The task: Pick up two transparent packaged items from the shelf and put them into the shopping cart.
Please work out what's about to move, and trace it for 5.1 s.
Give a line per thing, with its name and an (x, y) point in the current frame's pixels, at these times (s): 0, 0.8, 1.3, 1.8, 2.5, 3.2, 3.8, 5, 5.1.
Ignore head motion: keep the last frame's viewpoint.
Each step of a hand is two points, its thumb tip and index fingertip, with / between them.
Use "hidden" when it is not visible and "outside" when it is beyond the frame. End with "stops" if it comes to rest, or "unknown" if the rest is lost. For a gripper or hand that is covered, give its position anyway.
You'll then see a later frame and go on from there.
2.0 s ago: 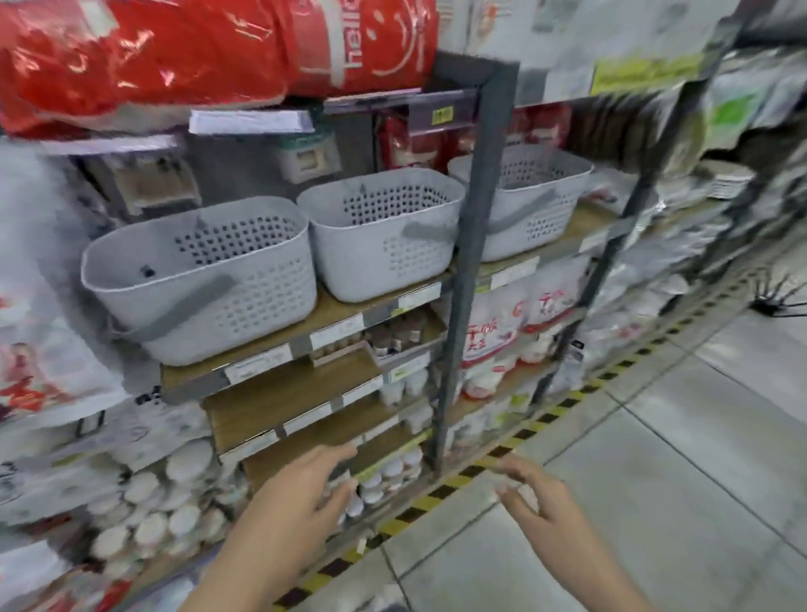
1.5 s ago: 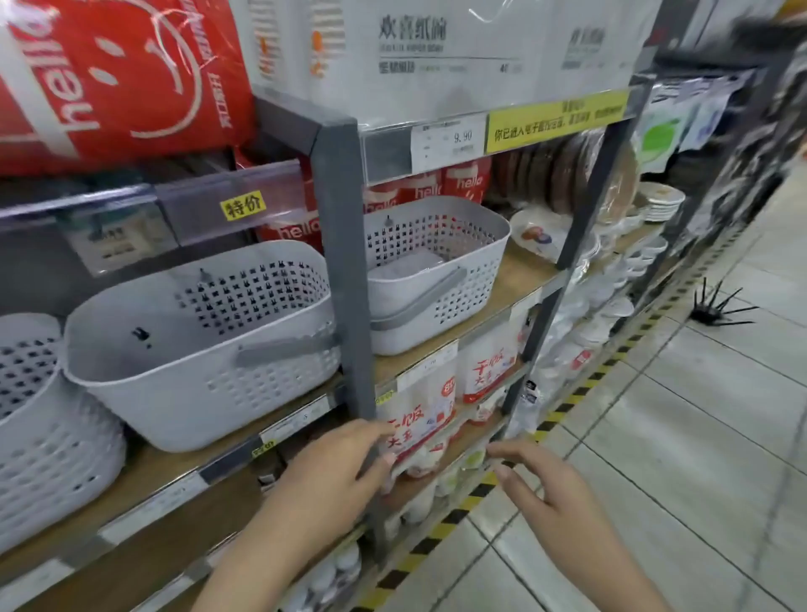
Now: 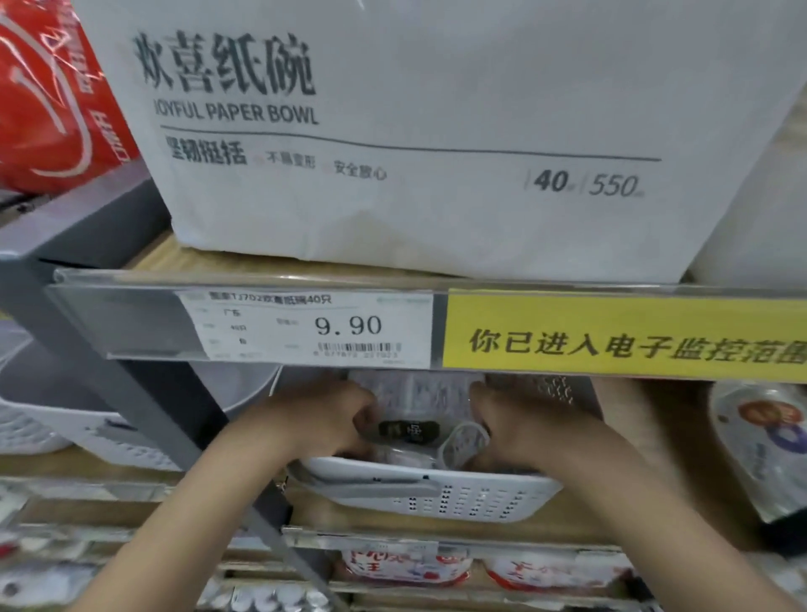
clear zip bag of cotton swabs: hidden hidden (393, 410) (275, 423) hidden hidden outside outside outside
clear zip bag of cotton swabs: hidden hidden (486, 438) (437, 485) outside outside outside outside outside
left hand: (380, 459)/(379, 432) (364, 450)/(369, 455) (386, 392)/(386, 376) (215, 464)/(214, 442) unknown
right hand: (456, 470)/(470, 416) (495, 474)/(426, 414) (488, 438)/(463, 412) (463, 501)/(477, 451) outside outside outside outside outside

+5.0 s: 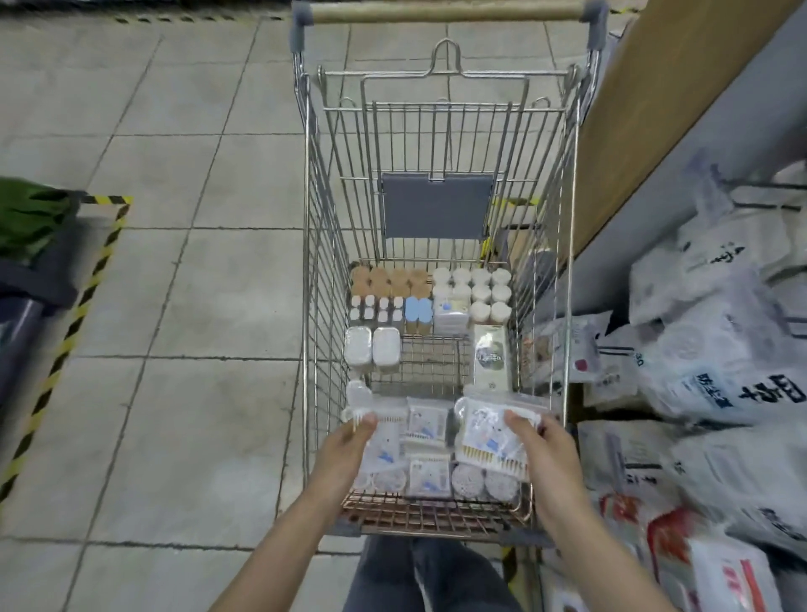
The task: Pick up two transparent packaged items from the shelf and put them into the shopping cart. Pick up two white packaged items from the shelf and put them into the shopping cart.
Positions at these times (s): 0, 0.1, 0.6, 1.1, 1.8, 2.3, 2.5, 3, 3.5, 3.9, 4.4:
clear zip bag of cotton swabs: (377, 439) (386, 434) (424, 462) (432, 469) (430, 477) (428, 475) (428, 475) (428, 475) hidden hidden hidden
clear zip bag of cotton swabs: (497, 434) (491, 426) (473, 407) (438, 406) (427, 421) (429, 418) (429, 418) (429, 418) hidden hidden hidden
left hand: (376, 412)/(384, 418) (382, 417)/(388, 414) (417, 454)/(409, 455) (420, 459)/(410, 456) (411, 469)/(406, 466) (399, 467)/(406, 462) (389, 465)/(397, 461) (419, 436)/(429, 434) outside unknown
right hand: (504, 415)/(504, 409) (498, 409)/(498, 404) (484, 400)/(484, 390) (448, 399)/(450, 392) (443, 420)/(440, 392) (454, 448)/(447, 430) (466, 475)/(460, 455) outside/(540, 606) unknown

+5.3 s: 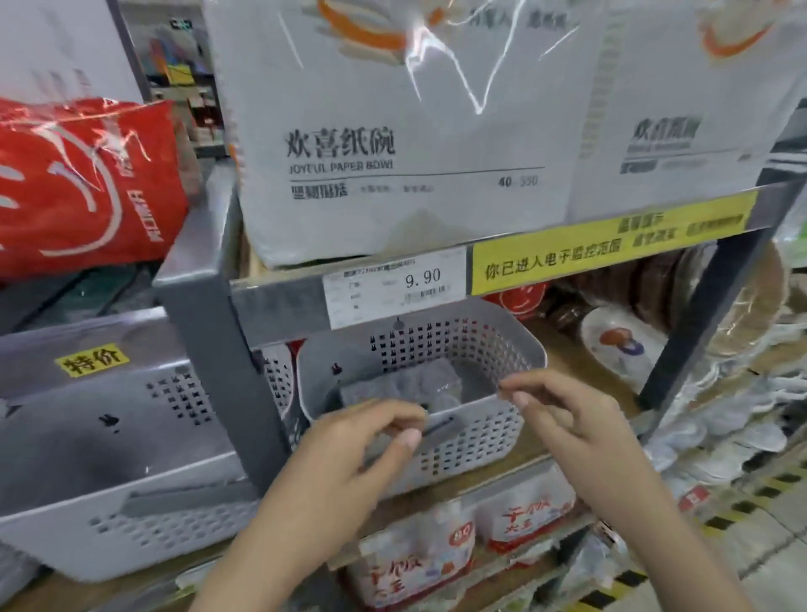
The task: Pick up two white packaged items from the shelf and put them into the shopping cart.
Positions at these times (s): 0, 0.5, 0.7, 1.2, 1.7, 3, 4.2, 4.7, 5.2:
green-labelled rectangular toothpick pack: (403, 387) (403, 387) (403, 387) (392, 401) (421, 392) outside hidden hidden hidden
small white heart-lidded container: hidden (446, 404) (446, 404) (450, 379) (492, 320) (527, 512) hidden hidden hidden
left hand: (423, 428)/(442, 413) (399, 384)/(403, 368) (390, 379)/(386, 360) (377, 407)/(370, 367) (404, 418)/(389, 375) outside unknown
right hand: (512, 394)/(494, 387) (464, 384)/(451, 380) (444, 401)/(415, 389) (460, 389)/(444, 363) (488, 348)/(502, 300) (534, 551)/(537, 422) unknown

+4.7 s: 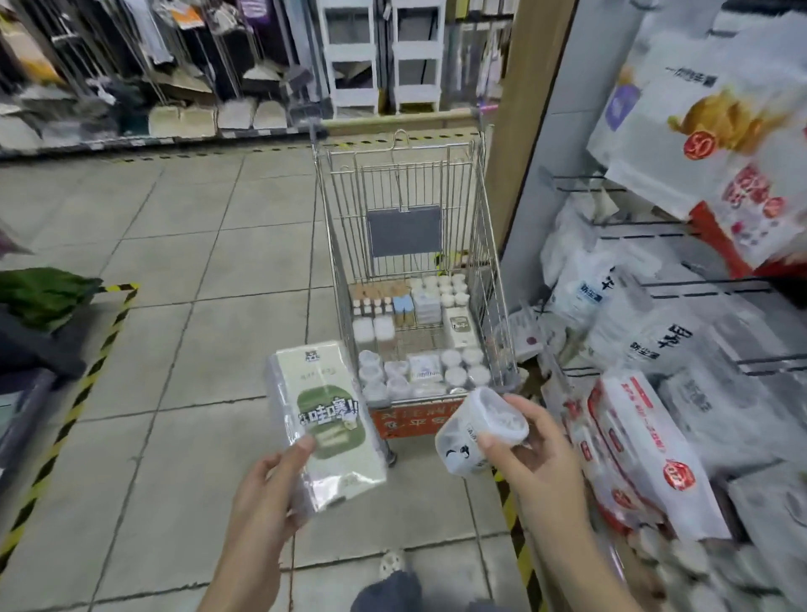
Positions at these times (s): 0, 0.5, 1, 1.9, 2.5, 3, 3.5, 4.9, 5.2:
green-labelled rectangular toothpick pack: (328, 425) (390, 301) (417, 293) (432, 322) (432, 325) (422, 307) stops
small white heart-lidded container: (480, 432) (483, 342) (467, 330) (471, 356) (468, 363) (414, 356) (391, 375) stops
left hand: (309, 445)/(311, 449) (387, 301)/(376, 323) (418, 296)/(409, 307) (426, 323)/(424, 338) (424, 334)/(429, 339) (392, 377)/(385, 361) (392, 402)/(377, 381) (372, 335)/(359, 319) (376, 328)/(355, 319)
right hand: (481, 442)/(496, 399) (475, 337)/(491, 313) (459, 326)/(466, 299) (455, 353)/(462, 326) (452, 359)/(462, 326) (410, 346)/(415, 326) (384, 359)/(386, 347) (398, 336)/(383, 320) (386, 336)/(391, 322)

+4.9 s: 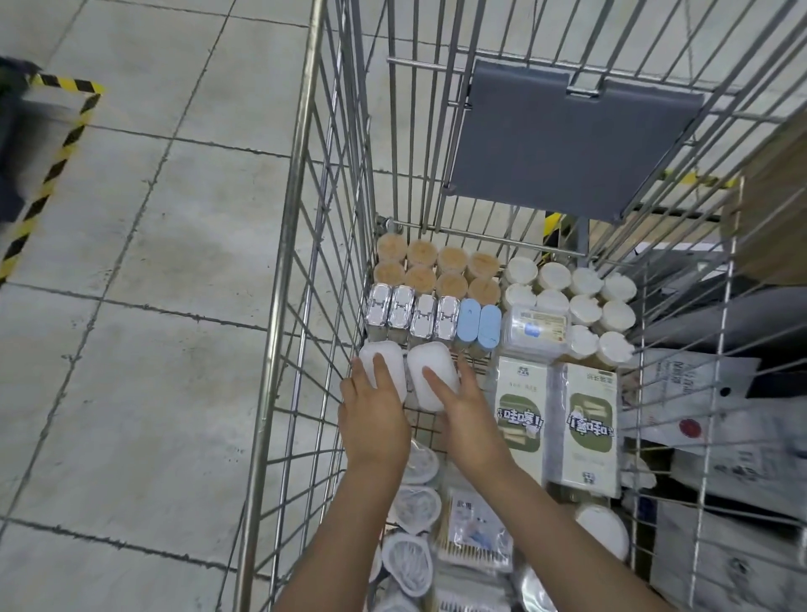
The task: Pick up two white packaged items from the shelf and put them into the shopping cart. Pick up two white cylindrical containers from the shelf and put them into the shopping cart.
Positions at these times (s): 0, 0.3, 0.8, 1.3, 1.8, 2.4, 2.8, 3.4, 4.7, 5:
white-lidded box of cotton swabs: (382, 370) (384, 368) (388, 365) (451, 398) hidden hidden hidden hidden hidden hidden
white-lidded box of cotton swabs: (432, 375) (432, 374) (496, 401) (622, 431) hidden hidden hidden hidden hidden hidden
left hand: (388, 399)/(371, 348) (402, 384)/(363, 344) (411, 388)/(363, 338) (481, 445)/(405, 350) unknown
right hand: (444, 409)/(424, 360) (419, 405)/(441, 366) (482, 430)/(520, 383) (603, 460)/(656, 396) unknown

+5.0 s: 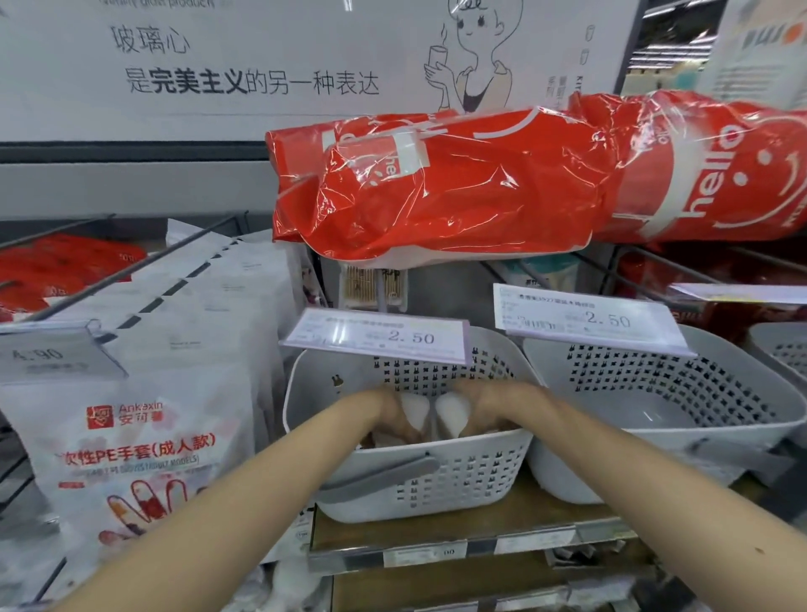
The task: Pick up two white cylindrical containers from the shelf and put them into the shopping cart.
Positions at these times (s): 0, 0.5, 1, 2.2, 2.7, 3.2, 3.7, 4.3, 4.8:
left hand: (427, 442)/(398, 406) (423, 419)/(405, 409) (423, 414)/(403, 410) unknown
right hand: (458, 441)/(454, 395) (451, 433)/(467, 396) (448, 409)/(455, 385) outside outside outside outside outside outside

